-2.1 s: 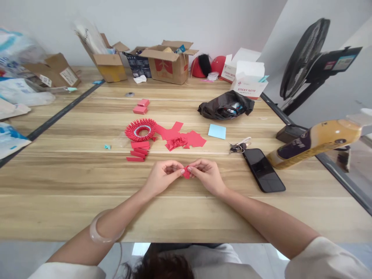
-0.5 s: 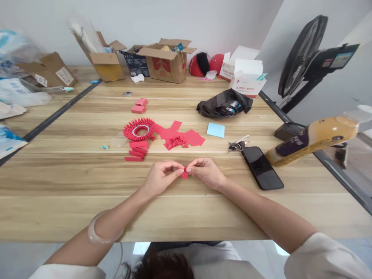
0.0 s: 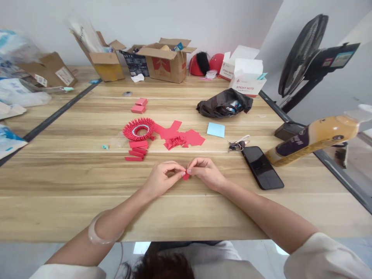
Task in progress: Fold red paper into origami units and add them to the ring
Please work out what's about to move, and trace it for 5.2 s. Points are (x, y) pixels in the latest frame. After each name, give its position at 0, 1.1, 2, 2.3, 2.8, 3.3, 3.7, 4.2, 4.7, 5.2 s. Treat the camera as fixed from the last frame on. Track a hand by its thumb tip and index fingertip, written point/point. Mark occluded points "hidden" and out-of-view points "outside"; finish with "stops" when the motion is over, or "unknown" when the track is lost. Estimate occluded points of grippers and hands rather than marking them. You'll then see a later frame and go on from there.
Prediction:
small folded red paper unit: (186, 175) (182, 164) (182, 163) (183, 164) (184, 165) (183, 164) (184, 167) stops
left hand: (185, 173)/(187, 176) (180, 165)/(180, 163) (182, 167)/(180, 165) (183, 168)/(179, 166) (184, 170)/(181, 169) (183, 170)/(182, 170) (184, 169)/(182, 170) (184, 169)/(183, 170) (185, 170)/(183, 168) (183, 168)/(182, 166)
right hand: (187, 172)/(190, 172) (186, 171)/(183, 169) (188, 167)/(184, 171) (186, 170)/(184, 172) (186, 169)/(187, 172) (186, 168)/(187, 169) (186, 170)/(190, 172) (186, 172)/(189, 172) (186, 173)/(183, 172) (187, 176)/(177, 178)

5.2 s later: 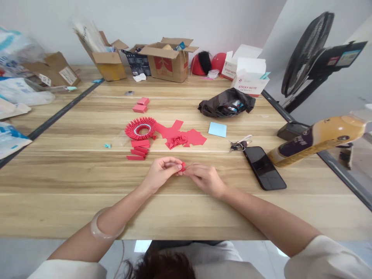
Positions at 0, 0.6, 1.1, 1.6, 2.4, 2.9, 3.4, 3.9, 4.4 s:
left hand: (185, 167)/(183, 165) (185, 168)/(183, 165) (185, 167)/(184, 164) (184, 171)/(187, 172) (185, 171)/(189, 169) (188, 176)/(189, 170) (185, 167)/(183, 166) stops
right hand: (189, 176)/(179, 177) (187, 171)/(184, 174) (188, 167)/(189, 174) (187, 168)/(189, 173) (189, 168)/(188, 170) (188, 167)/(191, 171) (185, 172)/(185, 175) (186, 172)/(184, 171) (187, 168)/(186, 171)

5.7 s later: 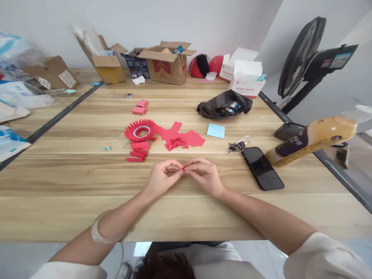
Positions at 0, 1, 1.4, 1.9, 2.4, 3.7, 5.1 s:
small folded red paper unit: (184, 168) (185, 167) (186, 166) (184, 170) (175, 160) (173, 156) (173, 156)
red paper strip: (135, 160) (135, 160) (135, 160) (135, 160) (135, 160) (123, 155) (135, 157)
left hand: (184, 172)/(183, 171) (182, 169)/(184, 171) (180, 168)/(183, 168) (182, 172)/(183, 175) (170, 160)/(167, 156) (138, 159)/(147, 154) (160, 156)/(168, 157)
right hand: (187, 171)/(184, 172) (189, 169)/(187, 171) (187, 171)/(185, 168) (187, 171)/(184, 171) (189, 166)/(187, 151) (190, 169)/(186, 168) (188, 169)/(185, 168)

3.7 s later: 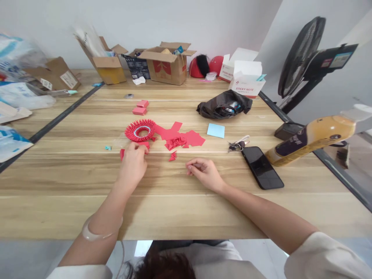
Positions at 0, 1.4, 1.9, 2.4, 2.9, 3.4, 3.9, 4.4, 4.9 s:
red paper strip: hidden (164, 154) (181, 171) (182, 169) (184, 167) (183, 172) (183, 175) (183, 168) (185, 168)
red paper strip: (124, 154) (136, 157) stops
left hand: (139, 159)/(147, 154) (161, 156)/(168, 157) (175, 173)/(181, 181) (178, 178)/(185, 177) (184, 170)/(185, 168) (185, 171)/(184, 176) (184, 172)/(183, 176) (184, 174)/(186, 168) (181, 171)/(186, 167)
right hand: (190, 168)/(186, 168) (188, 168)/(185, 168) (190, 164)/(188, 164) (190, 165)/(191, 164) (188, 168)/(188, 169) (187, 169)/(188, 170) (186, 176)/(183, 171) (188, 170)/(188, 169) (187, 172)/(186, 165)

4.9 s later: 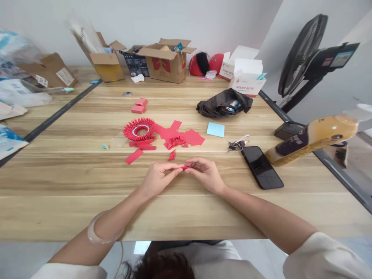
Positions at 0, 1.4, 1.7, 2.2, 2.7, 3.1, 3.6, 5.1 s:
red paper strip: (185, 167) (184, 168) (184, 170) (184, 170) (182, 169) (183, 169) (182, 170) (177, 175)
left hand: (181, 171)/(185, 167) (181, 171)/(183, 168) (181, 171)/(182, 171) (183, 172)/(184, 173) (184, 172)/(180, 170) (185, 172)/(180, 168) (182, 171)/(184, 175) (182, 170)/(179, 178)
right hand: (186, 172)/(186, 165) (188, 169)/(187, 170) (186, 171)/(186, 171) (187, 171)/(186, 170) (183, 180)/(179, 167) (184, 178)/(181, 166) (188, 169)/(187, 170) (190, 179)/(180, 179)

